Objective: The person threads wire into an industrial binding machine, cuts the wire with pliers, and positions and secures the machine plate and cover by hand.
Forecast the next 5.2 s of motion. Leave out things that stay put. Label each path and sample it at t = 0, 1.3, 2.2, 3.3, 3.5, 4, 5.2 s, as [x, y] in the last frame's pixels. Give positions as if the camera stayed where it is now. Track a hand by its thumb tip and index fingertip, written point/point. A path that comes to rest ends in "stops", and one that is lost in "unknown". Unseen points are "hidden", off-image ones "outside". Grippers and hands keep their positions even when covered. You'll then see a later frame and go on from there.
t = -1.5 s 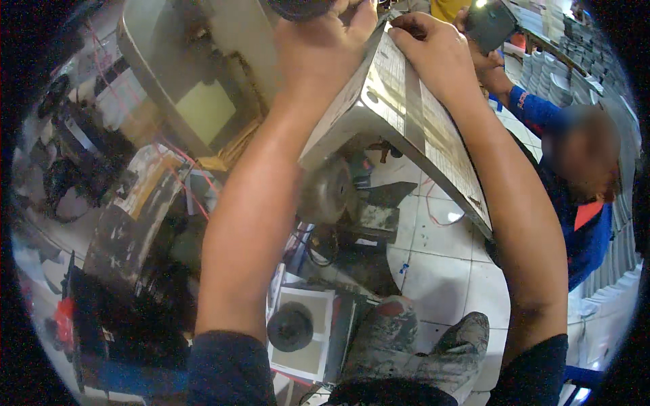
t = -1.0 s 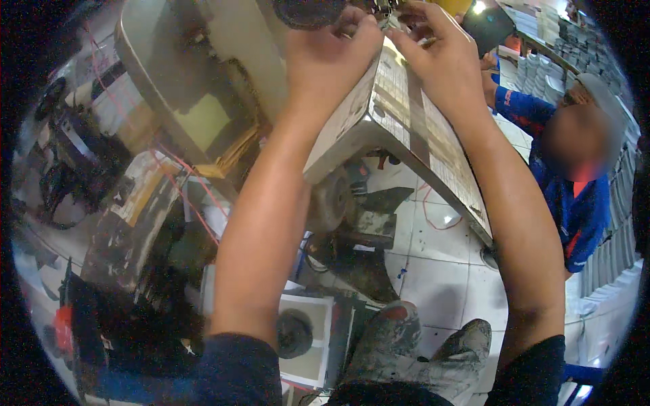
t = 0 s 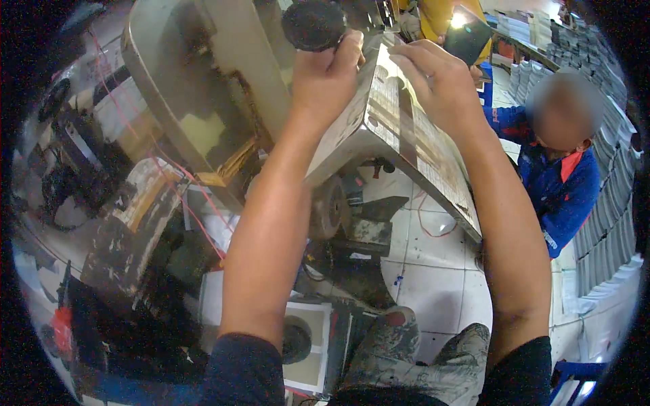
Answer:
thin metal binding wire: hidden [390, 40] [385, 33] [378, 38] [377, 38] [377, 40] [361, 37]
left hand: [360, 38]/[358, 49] [385, 47]/[380, 33] [381, 43]/[375, 31] [359, 48]/[366, 39] [360, 52]/[367, 40] [367, 48]/[371, 37] [352, 43]/[356, 33]
right hand: [397, 62]/[397, 54] [397, 56]/[389, 67] [384, 34]/[382, 41] [394, 44]/[404, 56] [395, 46]/[406, 58] [406, 49]/[391, 49] [407, 53]/[395, 50]

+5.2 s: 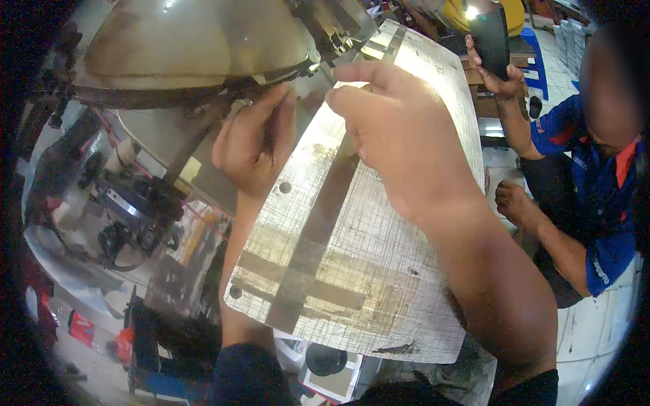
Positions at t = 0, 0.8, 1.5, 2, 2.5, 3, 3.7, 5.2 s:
thin metal binding wire: [291, 85] hidden hidden hidden [278, 142] [294, 114] [333, 143] [316, 86]
left hand: [286, 97]/[277, 89] [283, 118]/[274, 105] [268, 145]/[260, 135] [270, 122]/[263, 112] [295, 118]/[290, 102] [310, 107]/[298, 97] [320, 122]/[313, 98] [315, 104]/[307, 86]
right hand: [339, 96]/[341, 83] [333, 192]/[333, 167] [362, 263]/[342, 213] [379, 278]/[357, 208] [375, 261]/[370, 200] [368, 122]/[343, 95] [358, 100]/[348, 86] [348, 81]/[326, 71]

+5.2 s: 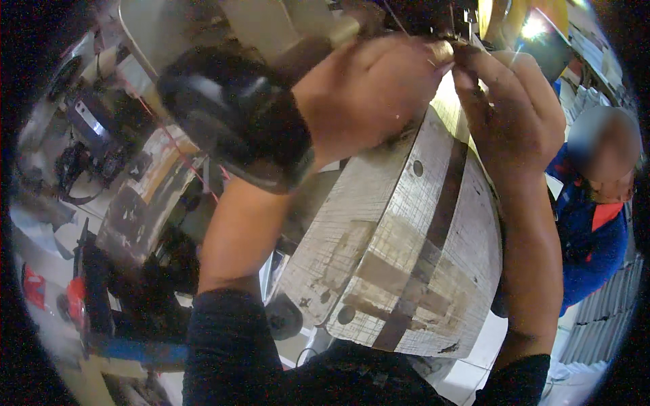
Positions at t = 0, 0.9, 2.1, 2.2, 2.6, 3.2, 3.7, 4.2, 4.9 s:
thin metal binding wire: [439, 56] [450, 49] [429, 78] [426, 76] [434, 85] hidden hidden hidden hidden
left hand: [423, 72]/[437, 53] [438, 74]/[442, 55] [414, 86]/[417, 67] [412, 86]/[417, 65] [418, 92]/[416, 72] [418, 80]/[410, 66] [393, 66]/[387, 55] [365, 78]/[358, 81] [354, 85]/[353, 82]
right hand: [466, 71]/[467, 54] [461, 66]/[471, 48] [448, 81]/[467, 76] [445, 83]/[467, 77] [445, 78]/[482, 83] [470, 77]/[485, 70] [480, 96]/[487, 76] [469, 142]/[476, 123] [470, 119]/[467, 100]

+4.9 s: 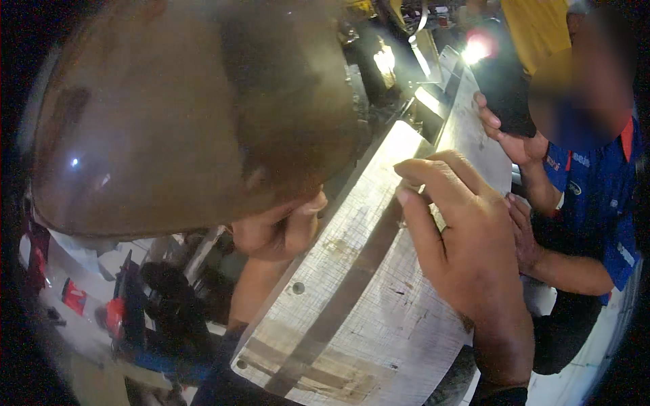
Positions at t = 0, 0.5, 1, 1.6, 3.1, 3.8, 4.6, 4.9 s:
thin metal binding wire: hidden hidden hidden hidden [382, 170] [378, 142] [386, 146] [392, 149]
left hand: [302, 182]/[302, 178] [305, 187]/[304, 186] [312, 193]/[312, 194] [334, 191]/[332, 192] [378, 184]/[373, 157] [391, 174]/[364, 156] [390, 173]/[367, 160] [386, 176]/[366, 159]
right hand: [414, 194]/[410, 173] [403, 212]/[415, 208] [369, 349]/[396, 340] [373, 224]/[364, 205] [385, 185]/[378, 156] [402, 172]/[407, 155] [404, 171]/[412, 144] [402, 161]/[405, 157]

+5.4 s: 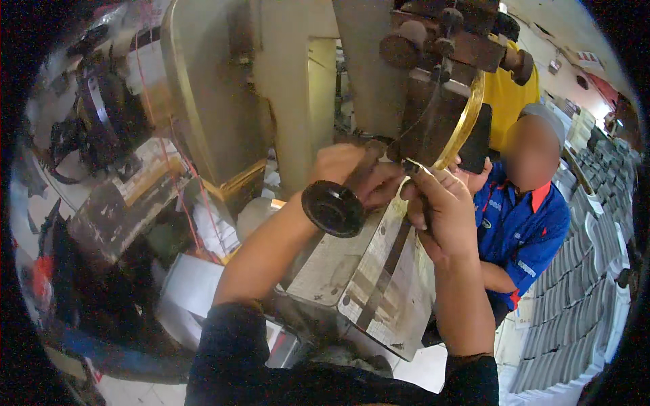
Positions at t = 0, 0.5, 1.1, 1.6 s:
left hand: [396, 184]/[395, 171] [397, 173]/[389, 166] [402, 170]/[388, 160] [400, 186]/[400, 173]
right hand: [417, 167]/[405, 170] [417, 161]/[402, 164] [414, 158]/[411, 162] [421, 159]/[417, 163]

